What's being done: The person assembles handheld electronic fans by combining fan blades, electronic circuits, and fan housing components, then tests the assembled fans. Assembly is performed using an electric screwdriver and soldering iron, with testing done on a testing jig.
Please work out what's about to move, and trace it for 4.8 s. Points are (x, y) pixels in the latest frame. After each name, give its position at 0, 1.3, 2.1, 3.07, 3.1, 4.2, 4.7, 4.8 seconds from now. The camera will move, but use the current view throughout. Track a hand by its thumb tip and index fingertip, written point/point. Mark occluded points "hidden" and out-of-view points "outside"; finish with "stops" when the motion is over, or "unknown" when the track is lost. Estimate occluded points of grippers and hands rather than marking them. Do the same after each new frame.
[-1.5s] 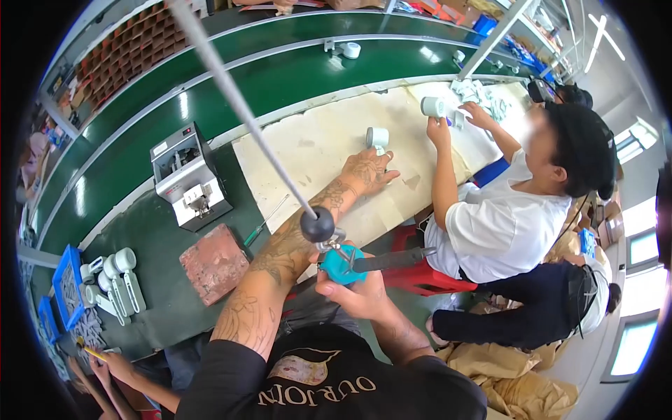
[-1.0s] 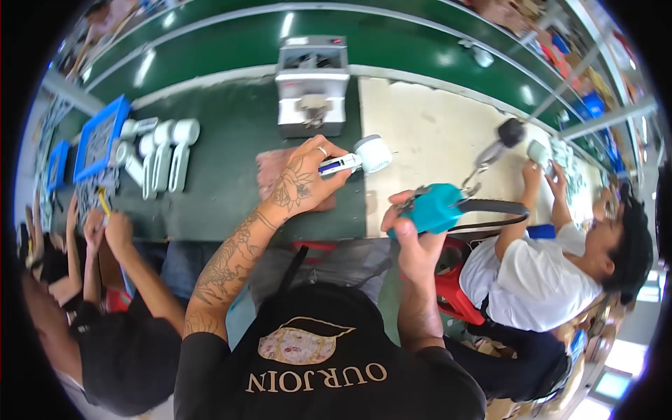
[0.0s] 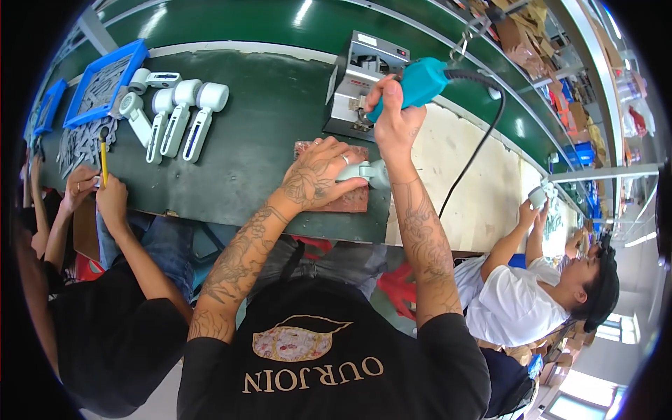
teal electric screwdriver: (412, 87) (431, 105) (437, 141) (423, 141) (420, 140) (479, 254) (480, 258) (477, 246)
mint handheld fan: (359, 173) (361, 170) (359, 169) (356, 169) (355, 168) (209, 117) stops
mint handheld fan: hidden hidden (468, 170) (468, 170) (468, 170) (468, 170) (461, 173) (439, 174)
left hand: (363, 184)/(359, 159) (361, 180)/(350, 158) (354, 174)/(357, 154) (354, 175)/(358, 155) (352, 175)/(357, 154) (468, 183)/(455, 163) (449, 178)/(448, 166) (425, 180)/(424, 167)
right hand: (390, 81)/(379, 86) (405, 93)/(392, 92) (416, 135)/(399, 129) (402, 139)/(389, 142) (399, 138)/(386, 142) (466, 268)/(447, 230) (468, 270)/(450, 231) (465, 258)/(447, 222)

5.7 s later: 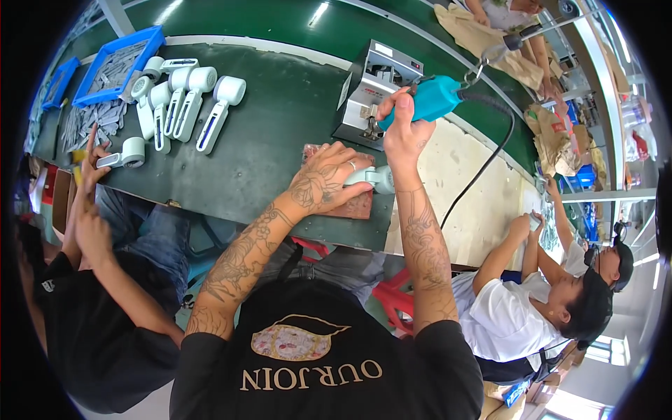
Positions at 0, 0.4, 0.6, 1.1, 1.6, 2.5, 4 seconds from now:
teal electric screwdriver: (425, 102) (442, 136) (437, 137) (428, 137) (429, 104) (438, 157) (455, 134)
mint handheld fan: (368, 178) (370, 177) (368, 177) (365, 177) (367, 177) (367, 178) (267, 131)
left hand: (367, 186)/(369, 161) (366, 186)/(367, 162) (366, 185)/(367, 161) (366, 187)/(357, 164) (361, 182)/(365, 161) (359, 183)/(367, 163) (265, 146)/(256, 132)
right hand: (404, 92)/(394, 95) (419, 124)/(406, 122) (413, 128)/(401, 125) (406, 131)/(394, 139) (403, 93)/(396, 93) (412, 151)/(400, 148) (447, 126)/(436, 120)

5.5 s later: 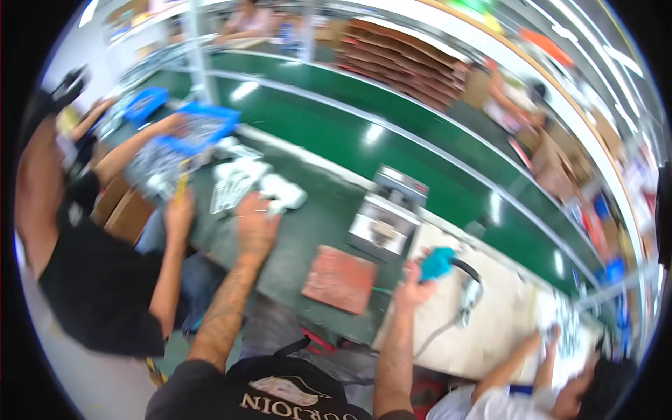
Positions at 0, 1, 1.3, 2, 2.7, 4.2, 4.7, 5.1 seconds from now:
teal electric screwdriver: (435, 265) (412, 241) (408, 245) (404, 244) (405, 239) (433, 220) (435, 223) (431, 219)
mint handheld fan: (279, 196) (286, 180) (295, 188) (297, 190) (291, 195) stops
left hand: (277, 215)/(270, 201) (292, 211)/(294, 203) (300, 222)/(298, 215) (307, 225)/(301, 220) (292, 216)/(290, 210) (295, 212)/(289, 204) (294, 210)/(292, 204) (295, 213)/(295, 204)
right hand: (412, 263)/(423, 254) (396, 252)/(421, 244) (393, 256)/(417, 246) (389, 257)/(416, 243) (390, 252)/(413, 239) (415, 240)/(442, 228) (413, 237)/(446, 233) (409, 237)/(438, 229)

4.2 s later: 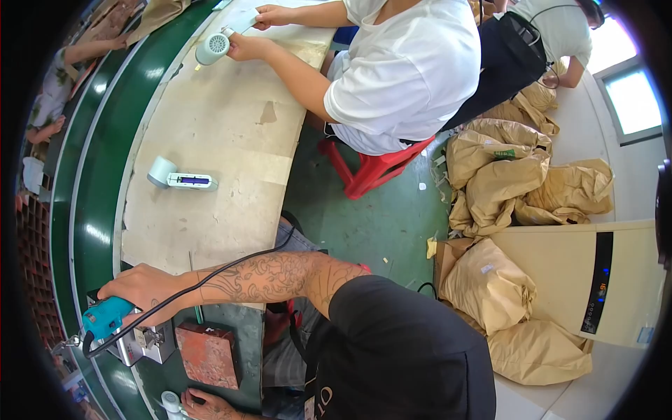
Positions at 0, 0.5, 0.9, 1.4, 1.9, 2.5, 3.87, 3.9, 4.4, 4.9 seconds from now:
teal electric screwdriver: (106, 317) (107, 321) (107, 322) (108, 325) (111, 326) (109, 330) (238, 249) (236, 249) (204, 284) (104, 338)
mint handheld fan: (180, 178) (180, 178) (180, 178) (180, 178) (180, 178) (180, 178) (181, 180) (180, 180) (182, 300) (196, 333)
left hand: (188, 389)/(186, 392) (187, 395)/(184, 394) (188, 390)/(183, 390) (188, 389)/(184, 390) (189, 389)/(185, 390) (188, 390)/(185, 391) (191, 166)/(177, 179) (192, 167)/(179, 177) (194, 303)/(179, 302) (202, 338)/(189, 330)
right hand: (133, 325)/(108, 296) (132, 332)/(107, 301) (134, 332)/(110, 305) (134, 339)/(112, 307) (135, 339)/(114, 310) (135, 341)/(113, 313) (229, 279)/(211, 249) (232, 280)/(212, 250) (211, 315)/(185, 283) (110, 357)/(118, 341)

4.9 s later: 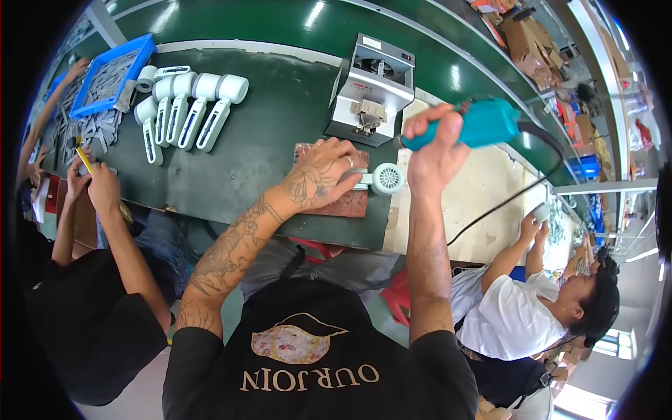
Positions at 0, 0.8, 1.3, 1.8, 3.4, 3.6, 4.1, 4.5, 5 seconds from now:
teal electric screwdriver: (469, 125) (431, 121) (424, 133) (420, 124) (426, 148) (430, 151) (494, 174) (477, 130) (462, 139)
mint handheld fan: (368, 178) (363, 174) (359, 176) (360, 174) (356, 173) (355, 172) (322, 150) (265, 142) (233, 128)
left hand: (357, 183)/(359, 165) (360, 187)/(360, 160) (360, 186)/(359, 161) (360, 185)/(357, 159) (353, 177)/(360, 161) (356, 178)/(362, 160) (310, 173)/(296, 156) (265, 166)/(243, 152) (232, 161)/(218, 160)
right hand: (450, 113)/(429, 112) (401, 110)/(389, 109) (396, 126)/(386, 127) (398, 115)/(387, 120) (398, 145)/(387, 148) (400, 149)/(391, 148) (514, 168)/(493, 149) (473, 118)/(457, 108) (449, 131)/(444, 120)

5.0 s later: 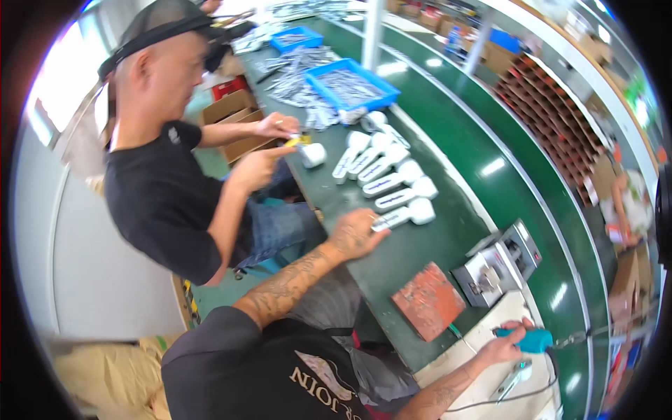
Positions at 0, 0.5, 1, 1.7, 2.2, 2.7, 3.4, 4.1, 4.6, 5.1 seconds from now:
teal electric screwdriver: (528, 339) (516, 344) (486, 371) (468, 407) (491, 378) (537, 288) (521, 310) (512, 313) (529, 288) (521, 320)
mint handheld fan: (405, 215) (407, 192) stops
mint handheld fan: (513, 379) (513, 379) (513, 379) (497, 360) (448, 327) (453, 317) stops
left hand: (385, 234)/(378, 223) (383, 205)/(374, 191) (490, 335)/(491, 331) (484, 358)/(502, 351) (440, 326)/(445, 315) (446, 320)/(453, 308) (443, 321)/(456, 306) (443, 322)/(450, 304) (444, 314)/(457, 303) (444, 314)/(454, 305)
right hand: (524, 327)/(527, 319) (508, 328)/(513, 321) (473, 357)/(486, 354) (457, 393)/(470, 385) (480, 372)/(485, 349) (530, 275)/(523, 267) (514, 295)/(504, 288) (502, 300)/(492, 300) (520, 273)/(515, 268) (511, 304)/(501, 296)

